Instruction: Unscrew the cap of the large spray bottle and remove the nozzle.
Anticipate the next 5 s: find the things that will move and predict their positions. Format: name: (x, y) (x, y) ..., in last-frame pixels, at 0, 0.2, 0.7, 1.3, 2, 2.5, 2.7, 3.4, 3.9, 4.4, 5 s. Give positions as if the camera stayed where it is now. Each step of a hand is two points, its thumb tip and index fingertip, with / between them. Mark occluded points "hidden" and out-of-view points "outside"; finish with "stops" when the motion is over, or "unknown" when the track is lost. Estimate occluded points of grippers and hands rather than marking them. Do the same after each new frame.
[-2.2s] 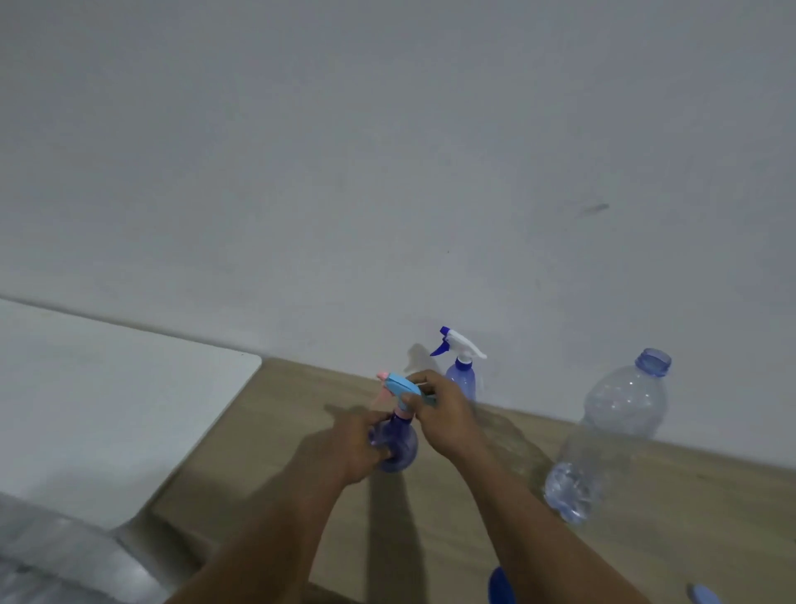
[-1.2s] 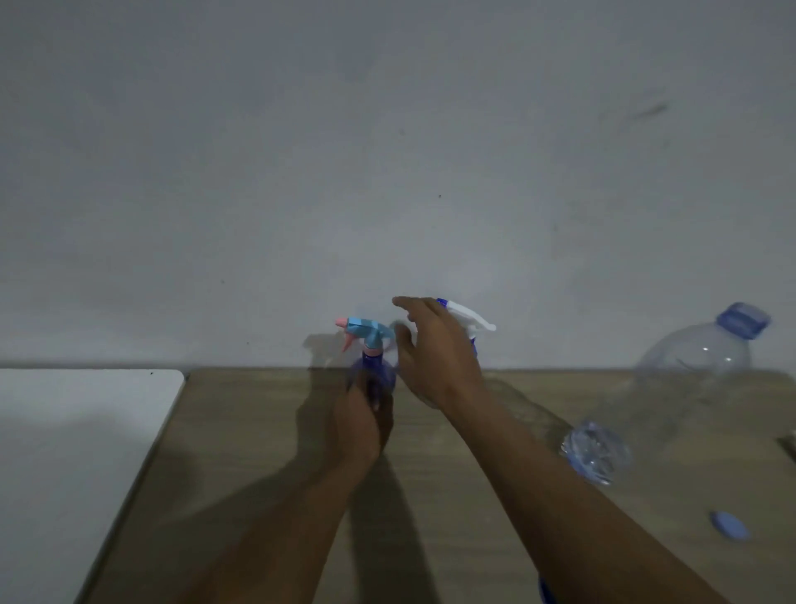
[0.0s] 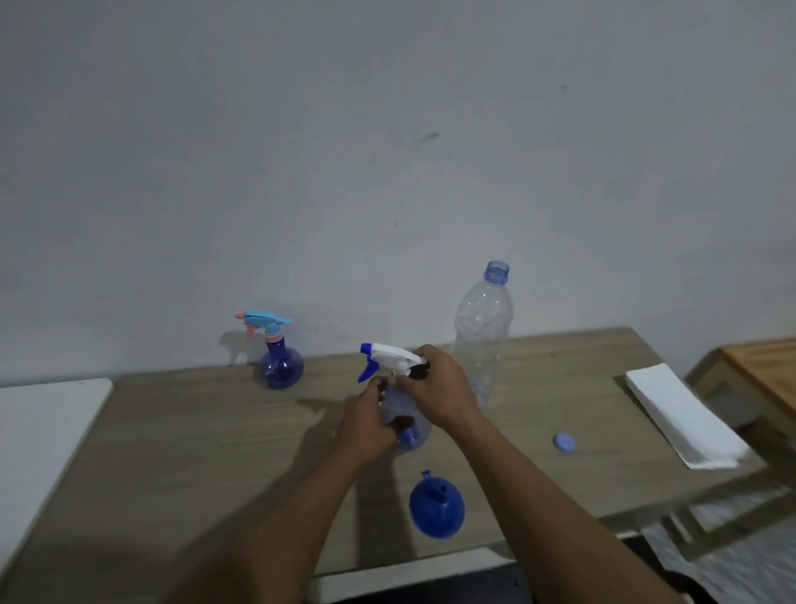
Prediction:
large translucent blue spray bottle: (404, 415) (392, 417) (411, 426) (405, 423) (406, 421) (407, 418) (406, 419) (410, 420) (412, 420) (418, 425) (418, 424)
white and blue spray nozzle with tube: (391, 359) (384, 361) (415, 379) (420, 383) (430, 381) (439, 378) (442, 377) (458, 360) (510, 306) (536, 335) (555, 484)
left hand: (413, 414)/(399, 394) (393, 424)/(382, 386) (411, 424)/(403, 399) (401, 437)/(403, 397) (403, 434)/(406, 395) stops
right hand: (392, 378)/(406, 367) (379, 389)/(399, 378) (410, 390)/(405, 382) (405, 394)/(413, 379) (407, 394)/(410, 377) (410, 392)/(413, 374) (411, 393)/(412, 373) (400, 389)/(411, 342) (434, 315)/(457, 269) (449, 328)/(476, 280) (486, 472)/(489, 436)

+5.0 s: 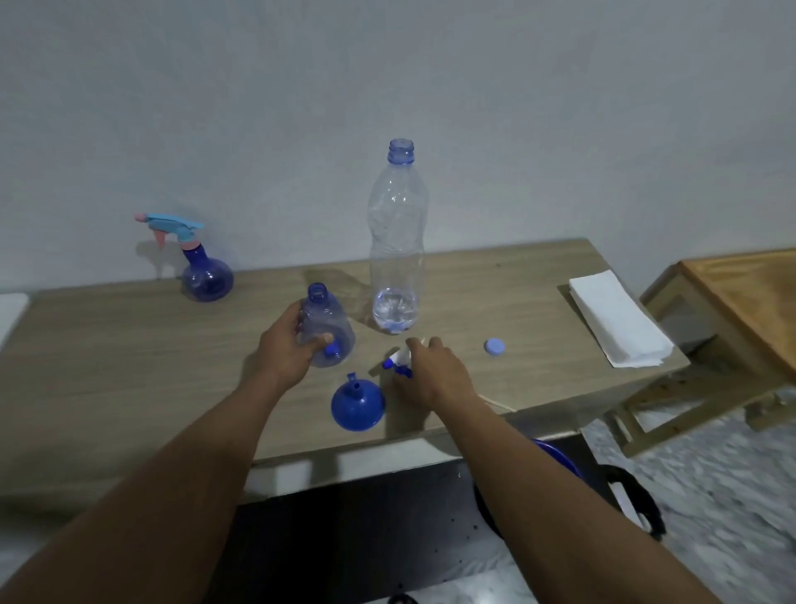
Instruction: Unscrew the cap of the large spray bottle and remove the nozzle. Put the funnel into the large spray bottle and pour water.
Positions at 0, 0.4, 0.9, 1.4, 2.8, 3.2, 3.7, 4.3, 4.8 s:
large translucent blue spray bottle: (325, 326) (325, 325) (325, 325) (325, 327) (330, 341) (328, 338) (335, 338) (332, 340) (328, 344)
blue plastic funnel: (358, 403) (358, 403) (353, 404) (372, 346) (319, 280) stops
clear plastic water bottle: (398, 239) (398, 239) (398, 239) (398, 239) (398, 239) (398, 239) (386, 244) (399, 230) (436, 239)
left hand: (330, 340)/(322, 300) (333, 338)/(319, 298) (334, 340)/(322, 299) (332, 343)/(318, 307) (327, 347)/(315, 314) (346, 309)/(261, 270) (345, 293)/(291, 255) (343, 289)/(299, 259) (344, 292)/(306, 260)
right hand: (401, 374)/(410, 342) (398, 370)/(413, 335) (355, 421)/(353, 366) (360, 366)/(366, 307) (314, 315)/(333, 254) (373, 224)/(430, 165) (363, 239)/(402, 159) (368, 222)/(357, 141) (394, 257)/(338, 212)

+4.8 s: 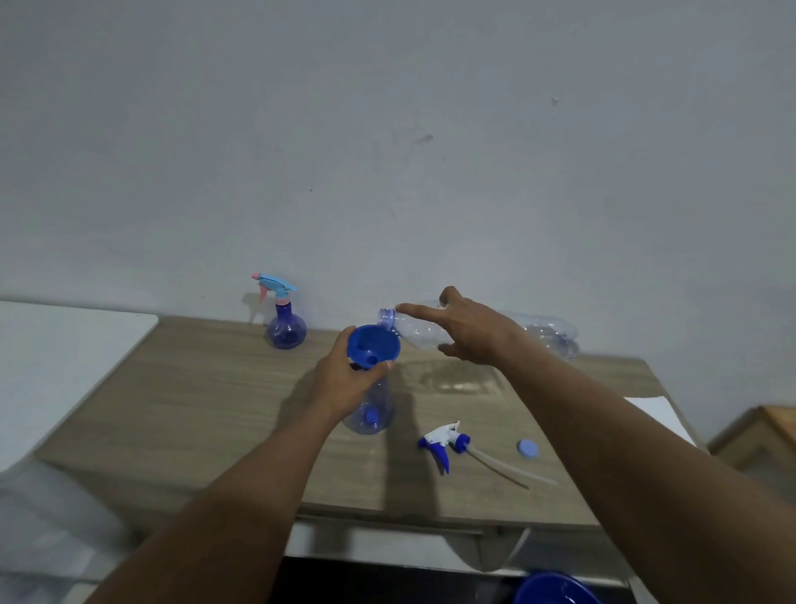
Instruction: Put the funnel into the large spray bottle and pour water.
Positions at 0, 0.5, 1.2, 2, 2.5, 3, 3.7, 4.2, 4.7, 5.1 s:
clear plastic water bottle: (479, 333) (476, 333) (489, 321) (501, 308) (474, 327) (434, 324) (418, 311) stops
left hand: (393, 362)/(369, 331) (393, 362)/(373, 330) (394, 364)/(374, 331) (394, 364)/(375, 332) (394, 362)/(373, 329) (391, 364)/(368, 329) (395, 374)/(364, 337) (354, 378)/(371, 389) (367, 378)/(367, 377) (361, 372)/(368, 381)
right hand: (441, 341)/(401, 297) (436, 340)/(390, 306) (446, 327)/(395, 305) (454, 323)/(403, 301) (439, 332)/(399, 293) (423, 311)/(440, 256) (420, 331)/(435, 271) (350, 359)/(364, 312) (352, 364)/(378, 324) (351, 360)/(379, 325)

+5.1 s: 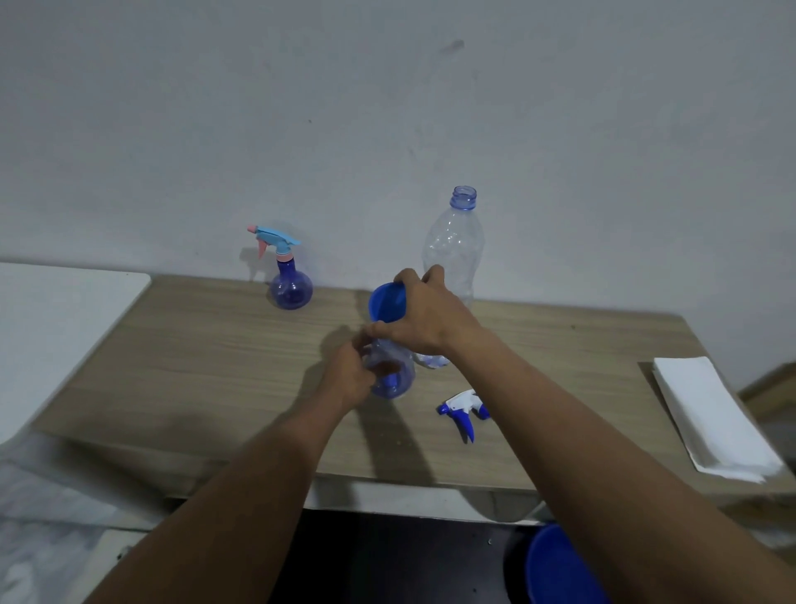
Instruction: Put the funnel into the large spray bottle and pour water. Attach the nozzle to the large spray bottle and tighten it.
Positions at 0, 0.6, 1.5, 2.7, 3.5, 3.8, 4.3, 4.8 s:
white and blue spray nozzle with tube: (463, 403) (463, 403) (463, 403) (415, 180) (384, 301) (379, 306) (391, 305) (391, 307)
blue plastic funnel: (389, 304) (432, 381) (405, 431) stops
left hand: (378, 339)/(386, 348) (396, 369)/(385, 336) (399, 363)/(393, 332) (396, 362)/(390, 329) (399, 362)/(384, 334) (396, 366)/(382, 335) (386, 371)/(384, 342) (386, 371)/(383, 348)
right hand: (368, 327)/(397, 286) (416, 405)/(437, 366) (444, 408)/(448, 376) (407, 202)/(426, 179) (384, 317)/(390, 306) (382, 324)/(387, 314) (378, 332)/(397, 325) (369, 333)/(391, 321)

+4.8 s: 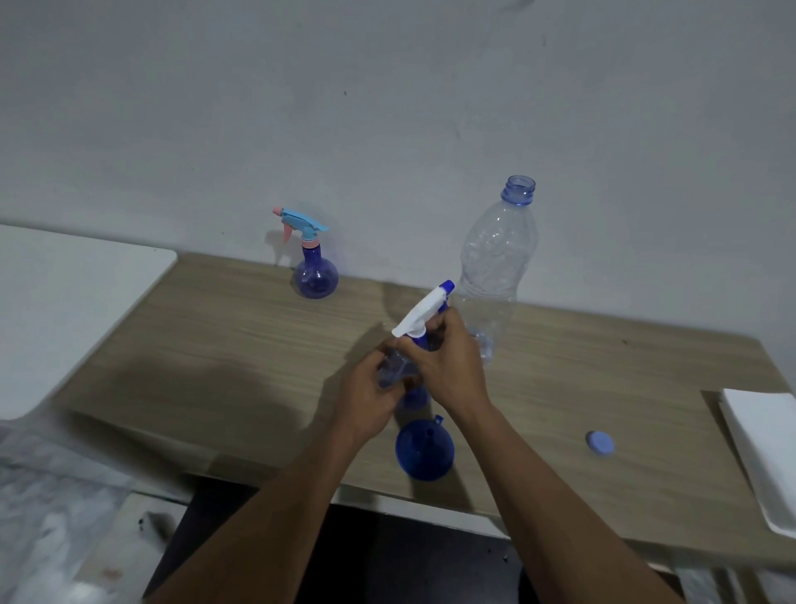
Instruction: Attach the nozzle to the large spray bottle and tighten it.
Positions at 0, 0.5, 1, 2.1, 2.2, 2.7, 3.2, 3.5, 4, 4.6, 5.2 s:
large translucent blue spray bottle: (404, 376) (402, 375) (401, 373) (395, 376) (392, 375) (375, 384) (367, 520) (378, 533) (381, 548) (310, 408) (354, 294)
white and blue spray nozzle with tube: (422, 313) (421, 311) (418, 310) (411, 313) (406, 313) (348, 273) (290, 410) (298, 422) (294, 438) (273, 300) (339, 223)
left hand: (410, 380)/(409, 355) (412, 380)/(407, 343) (410, 379)/(409, 339) (399, 385)/(402, 358) (395, 379)/(394, 362) (271, 359)/(256, 331) (181, 437)/(157, 402) (167, 451)/(144, 413) (167, 454)/(147, 418) (266, 426)/(269, 353) (347, 298)/(345, 266)
right hand: (394, 339)/(420, 327) (398, 336)/(420, 319) (404, 334)/(413, 326) (383, 339)/(421, 301) (378, 335)/(407, 297) (335, 288)/(326, 284) (254, 427)/(284, 447) (259, 430)/(291, 450) (241, 440)/(294, 459) (260, 308)/(277, 328) (353, 235)/(343, 216)

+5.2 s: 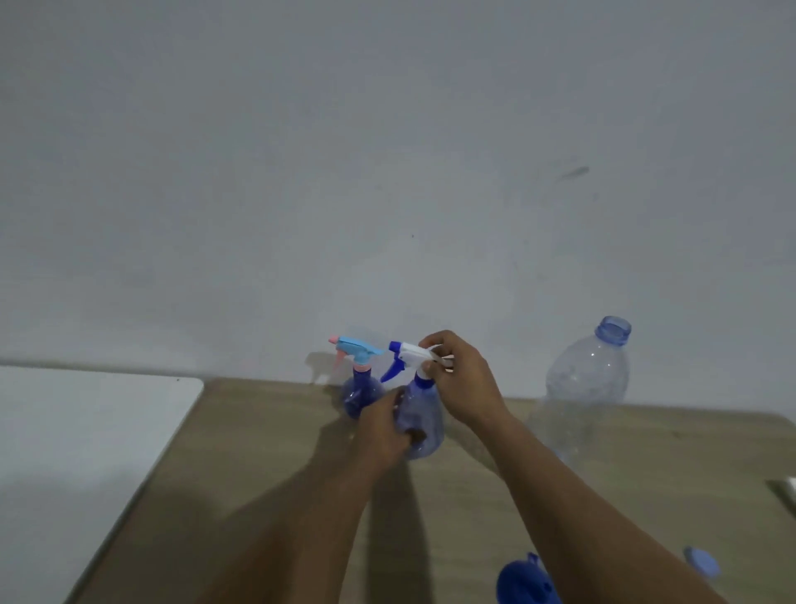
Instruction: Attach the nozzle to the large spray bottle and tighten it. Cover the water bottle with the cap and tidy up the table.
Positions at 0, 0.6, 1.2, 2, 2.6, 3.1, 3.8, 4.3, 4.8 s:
large translucent blue spray bottle: (420, 420) (425, 390) stops
white and blue spray nozzle with tube: (415, 356) (425, 340) stops
clear plastic water bottle: (581, 395) (581, 395) (581, 395) (568, 404) (569, 407) (586, 416) (587, 416) (582, 414) (587, 418)
small light blue bottle cap: (701, 562) (701, 562) (701, 562) (682, 524) (667, 495) (620, 311) (610, 325) stops
left hand: (423, 430)/(412, 393) (432, 408)/(406, 368) (428, 453)/(425, 420) (577, 461)/(522, 403) (582, 467)/(533, 415) (607, 418)/(556, 375) (601, 418)/(558, 378) (596, 422)/(558, 390) (600, 429)/(564, 392)
right hand: (430, 366)/(421, 350) (433, 349)/(438, 323) (477, 465)/(499, 449) (686, 560)/(686, 530) (681, 509)/(670, 492) (655, 316)/(620, 295) (609, 332)/(626, 327) (615, 332)/(612, 324) (609, 334)/(621, 334)

